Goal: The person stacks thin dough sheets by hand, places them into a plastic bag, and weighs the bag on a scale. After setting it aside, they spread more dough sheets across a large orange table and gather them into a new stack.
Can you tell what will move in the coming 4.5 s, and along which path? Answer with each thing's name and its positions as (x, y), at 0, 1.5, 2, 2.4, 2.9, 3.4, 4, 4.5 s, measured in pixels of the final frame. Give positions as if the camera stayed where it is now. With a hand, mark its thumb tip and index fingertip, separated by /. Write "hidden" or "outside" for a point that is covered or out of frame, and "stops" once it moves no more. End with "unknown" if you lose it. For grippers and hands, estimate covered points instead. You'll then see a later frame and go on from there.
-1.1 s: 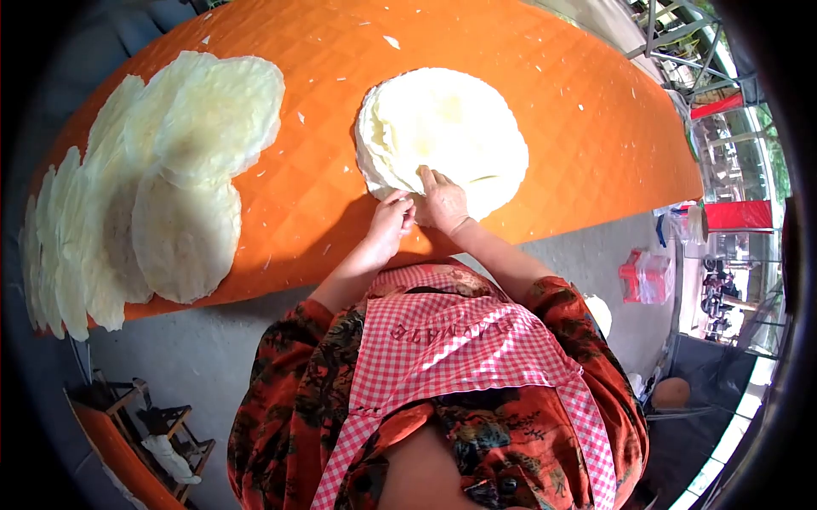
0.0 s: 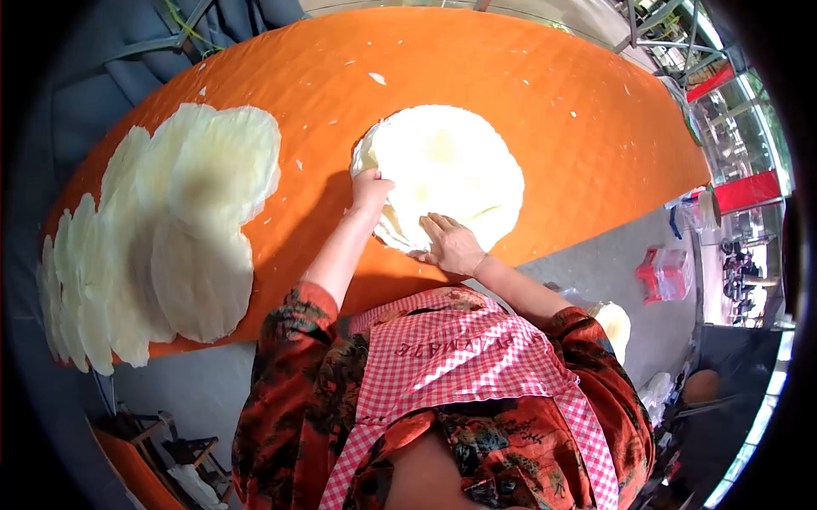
thin round dough sheet: (223, 168) (223, 168) (223, 168) (223, 169) (215, 182) (182, 206) (193, 275) (190, 275)
left hand: (392, 184)/(392, 179) (403, 197)/(389, 167) (196, 242)/(186, 241) (183, 240)/(187, 236) (181, 240)/(190, 236) (167, 314)/(159, 310) (163, 312)/(164, 307) (149, 304)/(151, 301)
right hand: (422, 254)/(425, 218) (458, 150)/(464, 126) (232, 214)/(228, 197) (200, 203)/(198, 196) (194, 234)/(186, 215) (166, 249)/(160, 242) (169, 324)/(162, 309) (172, 325)/(164, 302)

